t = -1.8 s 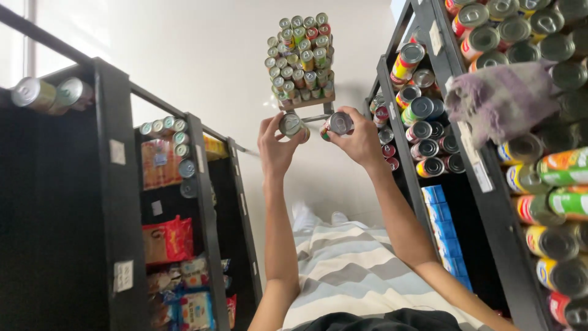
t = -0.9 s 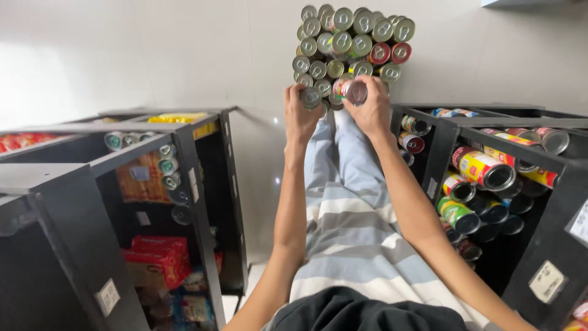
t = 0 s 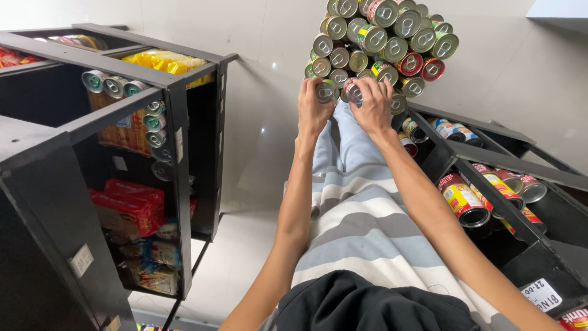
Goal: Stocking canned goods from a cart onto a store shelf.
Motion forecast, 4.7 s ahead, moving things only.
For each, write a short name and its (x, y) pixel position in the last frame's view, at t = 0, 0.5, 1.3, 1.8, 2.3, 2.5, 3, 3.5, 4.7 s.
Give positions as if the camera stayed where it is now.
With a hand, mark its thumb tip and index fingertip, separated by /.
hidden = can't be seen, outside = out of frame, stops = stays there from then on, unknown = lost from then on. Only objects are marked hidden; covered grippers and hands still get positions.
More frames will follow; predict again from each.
green-label pull-tab can: (324, 92) (334, 84) (344, 69) stops
red and green can with silver lid: (355, 92) (358, 80) (359, 80) (363, 77) stops
left hand: (327, 97)/(320, 79) (334, 97)/(335, 71) (332, 96)/(324, 58) (269, 155)/(222, 149) (212, 278)/(178, 296) (206, 314)/outside outside outside outside
right hand: (351, 103)/(356, 80) (355, 94)/(359, 67) (355, 105)/(363, 81) (285, 149)/(274, 133) (213, 266)/(195, 268) (200, 305)/(184, 311) outside outside outside

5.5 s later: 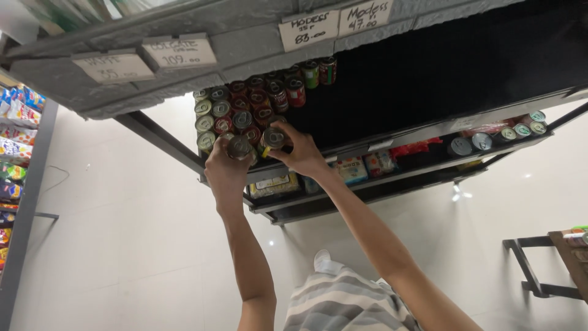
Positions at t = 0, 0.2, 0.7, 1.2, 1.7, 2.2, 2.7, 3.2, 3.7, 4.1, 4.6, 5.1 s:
pale green can with silver lid: (240, 149) (238, 148) (349, 165) outside outside outside outside outside outside outside outside outside
dark and yellow can with gold lid: (272, 140) (272, 140) (402, 156) outside outside outside outside outside outside outside outside outside
left hand: (250, 153)/(231, 140) (249, 155)/(228, 141) (353, 176)/(330, 151) outside outside outside outside outside outside outside outside outside
right hand: (269, 154)/(273, 124) (270, 156)/(275, 123) (385, 170)/(403, 141) outside outside outside outside outside outside outside outside outside

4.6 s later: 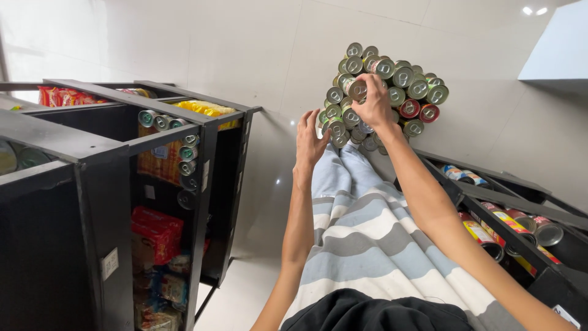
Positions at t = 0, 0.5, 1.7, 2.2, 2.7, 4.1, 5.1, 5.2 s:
red can with red lid: hidden hidden hidden hidden outside outside (281, 324) (282, 301)
red and white can with gold lid: hidden hidden hidden hidden outside outside (357, 328) (358, 296)
left hand: (330, 132)/(318, 108) (326, 123)/(292, 95) (216, 276)/(174, 292) outside outside outside (296, 305)/(284, 289) (296, 284)/(285, 268)
right hand: (353, 101)/(359, 80) (365, 95)/(355, 80) (219, 263)/(195, 258) outside outside outside (350, 298)/(372, 295) (351, 271)/(372, 266)

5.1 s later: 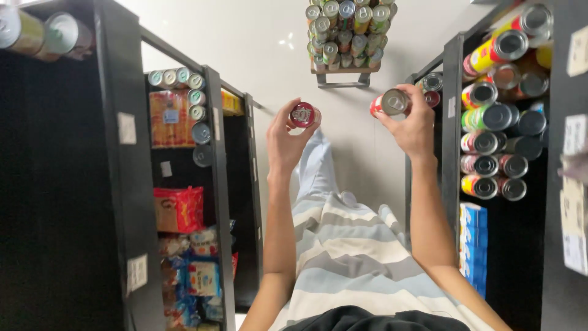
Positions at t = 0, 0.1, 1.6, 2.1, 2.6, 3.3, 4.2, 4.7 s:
red can with red lid: (302, 115) (298, 95) outside (311, 9) stops
red and white can with gold lid: (390, 103) (379, 83) outside outside hidden hidden hidden hidden
left hand: (318, 121)/(298, 99) (312, 102)/(293, 81) (307, 5)/outside (314, 19)/outside (287, 8)/outside (228, 179)/(199, 197) outside outside
right hand: (377, 112)/(397, 89) (368, 95)/(386, 73) outside outside outside (220, 148)/(203, 144) outside outside

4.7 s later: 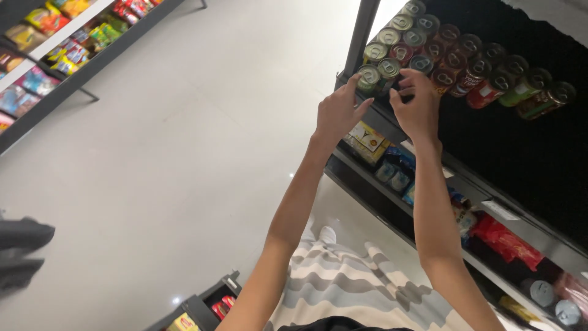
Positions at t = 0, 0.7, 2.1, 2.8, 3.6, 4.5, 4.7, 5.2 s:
green can with grey lid: (368, 78) (381, 76) outside outside outside outside outside outside
red and white can with bronze lid: (389, 70) (409, 74) outside outside outside outside outside outside
left hand: (371, 99)/(358, 71) (385, 94)/(383, 60) outside outside outside outside outside outside
right hand: (393, 90)/(402, 71) (392, 88)/(413, 64) outside outside outside outside outside outside

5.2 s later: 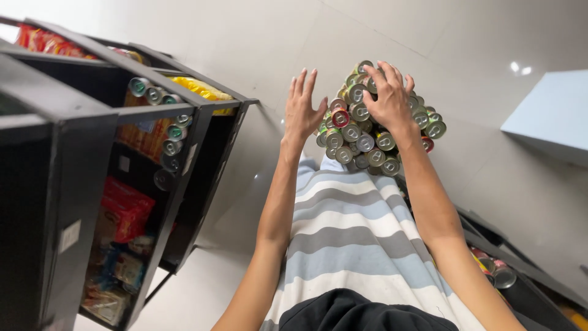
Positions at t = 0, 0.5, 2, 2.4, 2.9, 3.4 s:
left hand: (325, 102)/(314, 70) (212, 199)/(174, 192) outside outside outside outside
right hand: (364, 95)/(366, 69) (242, 179)/(221, 157) outside outside outside outside

